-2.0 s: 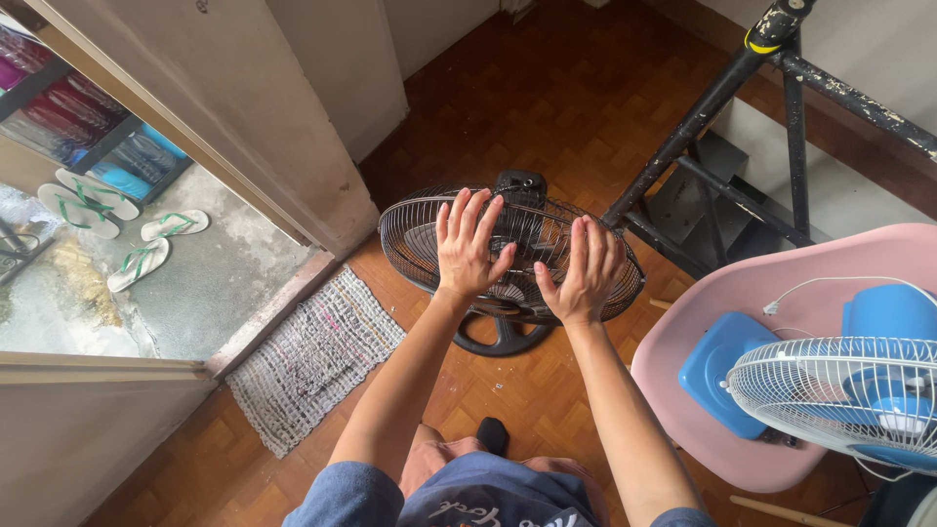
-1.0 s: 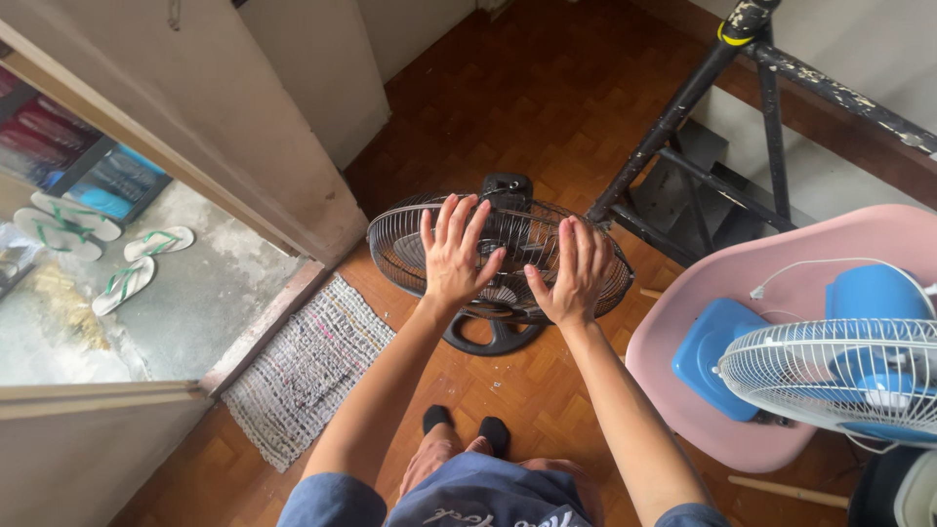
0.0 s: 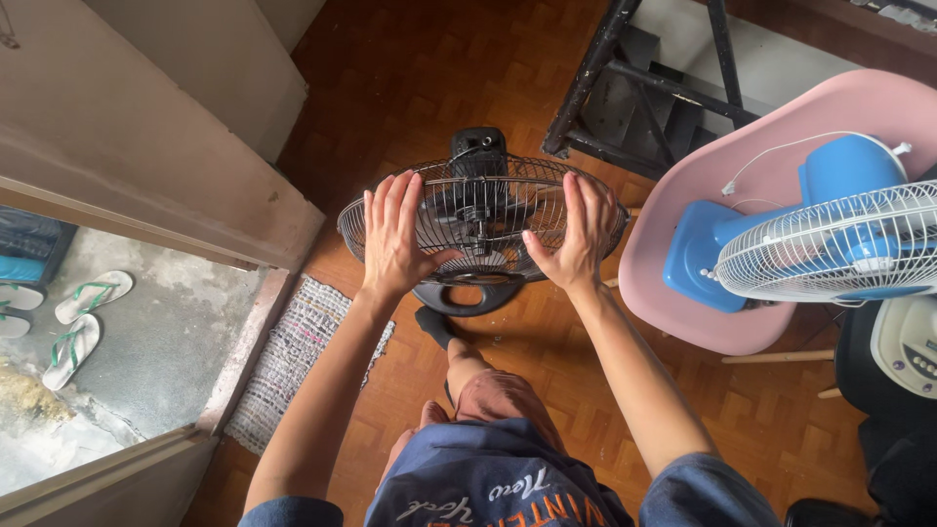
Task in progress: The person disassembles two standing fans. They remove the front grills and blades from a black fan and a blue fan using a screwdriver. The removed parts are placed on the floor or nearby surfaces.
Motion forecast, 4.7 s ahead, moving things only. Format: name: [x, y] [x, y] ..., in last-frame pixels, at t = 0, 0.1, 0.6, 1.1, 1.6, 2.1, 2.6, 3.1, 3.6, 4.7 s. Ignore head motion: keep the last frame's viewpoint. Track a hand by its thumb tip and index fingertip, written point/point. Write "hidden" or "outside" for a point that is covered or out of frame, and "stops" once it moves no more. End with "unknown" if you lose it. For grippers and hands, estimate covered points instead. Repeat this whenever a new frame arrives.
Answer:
black wire front fan grill: [480, 234] [479, 236] [498, 221] [511, 203] [516, 202] [490, 206] [494, 205] [492, 206] [498, 201] [493, 208]
black standing fan: [479, 205] [479, 207] [497, 191] [508, 172] [517, 170] [498, 177] [502, 177] [499, 178] [502, 170] [505, 164]
left hand: [459, 258]/[413, 176] [454, 258]/[416, 170] [471, 235]/[434, 148] [481, 209]/[450, 120] [482, 210]/[451, 124] [349, 164]/[361, 165] [349, 173]/[355, 183] [350, 172]/[355, 176] [352, 169]/[351, 184] [415, 128]/[399, 112]
right hand: [526, 232]/[570, 176] [525, 234]/[571, 178] [540, 213]/[589, 162] [556, 184]/[607, 130] [556, 191]/[609, 135] [641, 192]/[644, 194] [648, 180]/[644, 194] [656, 189]/[643, 189] [614, 180]/[637, 145] [590, 224]/[583, 227]

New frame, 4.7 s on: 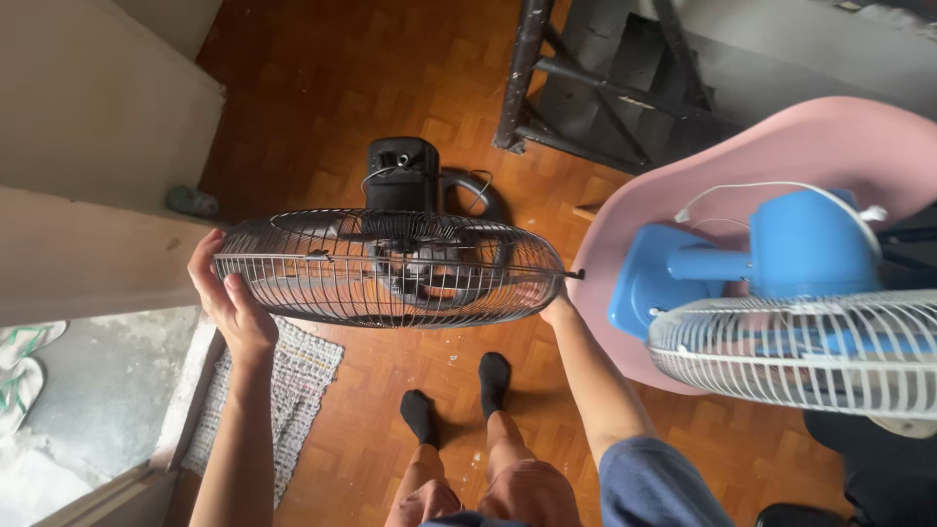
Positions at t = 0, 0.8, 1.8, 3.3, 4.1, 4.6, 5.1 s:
black wire front fan grill: [395, 290] [401, 288] [387, 283] [394, 316] [401, 345] [587, 389] [913, 526]
black standing fan: [406, 234] [408, 235] [404, 229] [404, 252] [395, 269] [404, 256] [404, 256]
left hand: [228, 273]/[216, 237] [232, 260]/[223, 224] [332, 270]/[367, 263] [211, 301]/[232, 301] [194, 310]/[224, 336] [203, 312]/[263, 323] unknown
right hand: [530, 263]/[524, 264] [523, 261]/[521, 259] [503, 304]/[557, 241] [568, 270]/[569, 257] [608, 275]/[593, 275] outside outside

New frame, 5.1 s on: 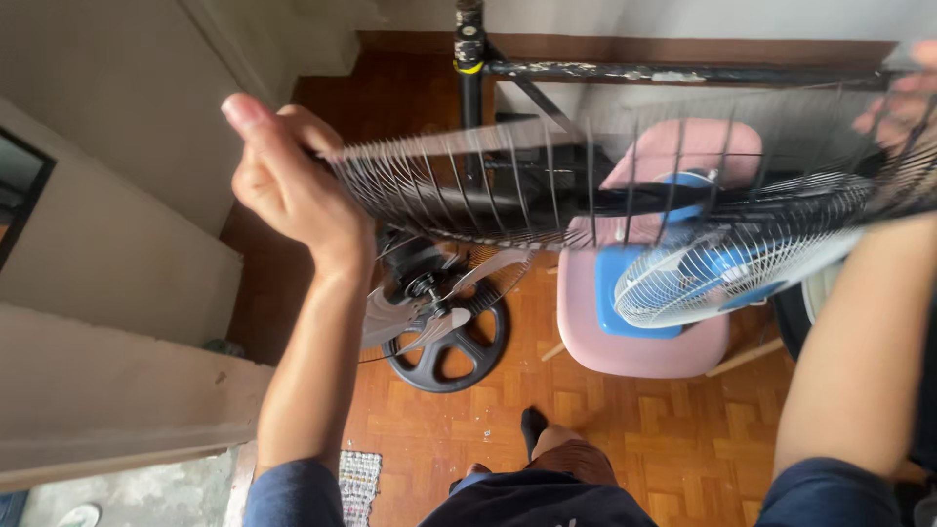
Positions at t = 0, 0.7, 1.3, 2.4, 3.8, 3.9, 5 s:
black wire front fan grill: [622, 183] [593, 113] [648, 130] [651, 122] [671, 128] stops
left hand: [240, 118]/[331, 168] [468, 106]/[480, 111] [540, 138]/[537, 136] [556, 141]/[546, 131] [541, 161]/[516, 155] [524, 171]/[506, 153] [350, 340]/[343, 344]
right hand: outside/[889, 90] [775, 116]/[802, 75] [807, 166]/[825, 129] [794, 173]/[808, 161] [661, 150]/[669, 120] [601, 169]/[602, 141] [435, 311]/[445, 319]

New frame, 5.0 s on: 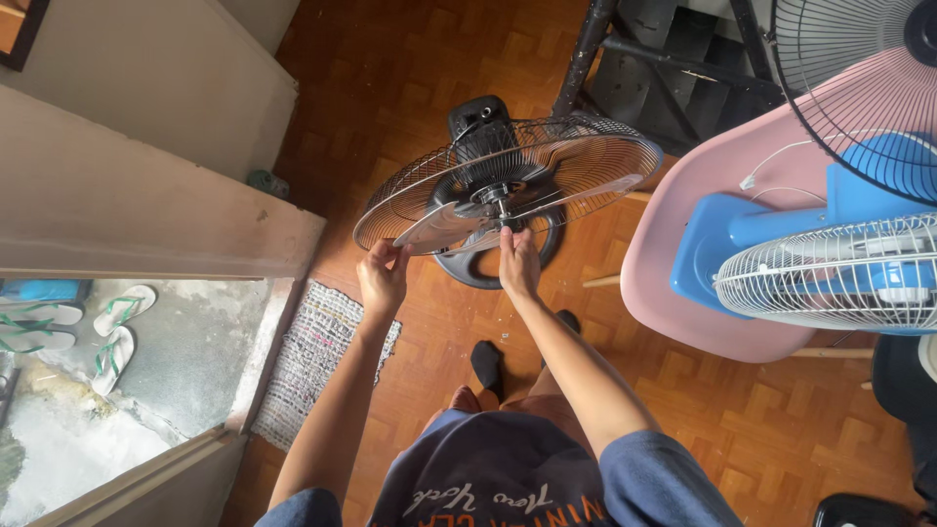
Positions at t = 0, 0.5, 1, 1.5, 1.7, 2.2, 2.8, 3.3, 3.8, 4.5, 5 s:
right hand: [505, 227]/[513, 235] [521, 220]/[514, 233] [516, 218]/[525, 225] [522, 218]/[515, 235] [521, 211]/[512, 235] [532, 213]/[518, 233] [539, 217]/[512, 236] [529, 221]/[523, 232] [524, 213]/[520, 221] stops

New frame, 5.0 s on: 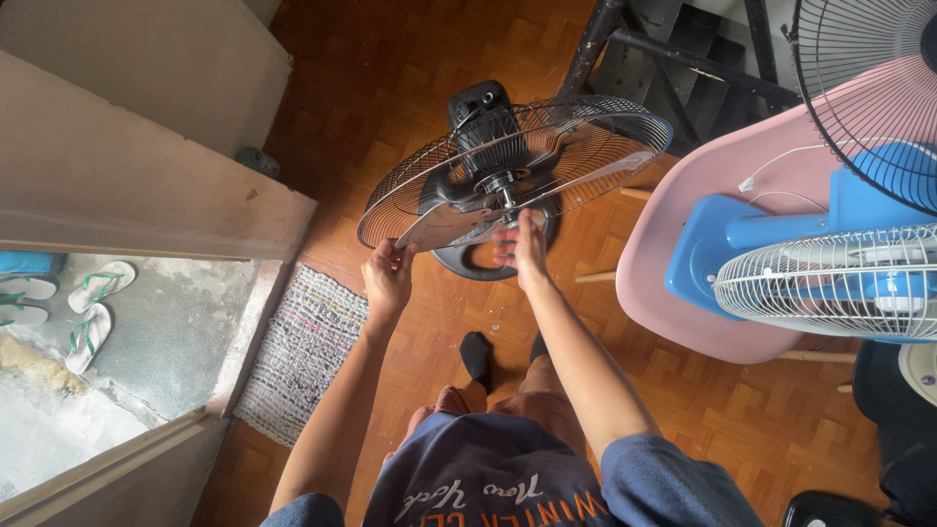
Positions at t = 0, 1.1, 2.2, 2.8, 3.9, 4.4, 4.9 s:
black blade cap nut: [514, 218] [513, 218] [509, 221] [512, 235] [646, 305] hidden hidden
left hand: [414, 244]/[406, 251] [411, 245]/[404, 251] [410, 247]/[403, 254] [409, 247]/[402, 253] [552, 286]/[551, 284] [574, 287]/[573, 283] [579, 290]/[578, 287]
right hand: [525, 210]/[511, 224] [508, 211]/[520, 215] [518, 211]/[510, 221] [528, 219]/[498, 237] [638, 303]/[656, 304] [728, 296]/[741, 299] [748, 286]/[756, 292]

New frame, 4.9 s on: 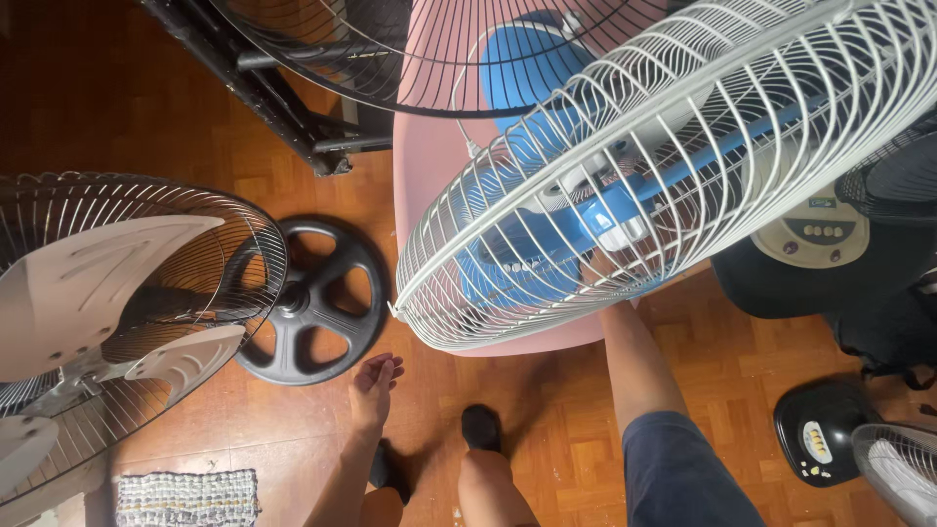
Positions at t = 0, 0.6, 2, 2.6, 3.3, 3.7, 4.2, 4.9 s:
screwdriver with clear and black handle: hidden [588, 334] [427, 326] [131, 426] [22, 337] [38, 337] [49, 338] [39, 347]
screwdriver with dark handle: hidden [616, 323] [455, 290] stops
left hand: [388, 361]/[390, 355] [457, 373]/[458, 366] [407, 330]/[400, 306] [113, 463]/[123, 447] [156, 361]/[160, 353] [141, 365]/[139, 359] [144, 366]/[135, 357] [159, 356]/[157, 355]
right hand: [577, 255]/[591, 255] [581, 351]/[600, 354] [433, 383]/[437, 376] [159, 454]/[178, 412] [41, 345]/[58, 306] [52, 336]/[77, 300] [57, 338]/[80, 295] [45, 348]/[70, 305]

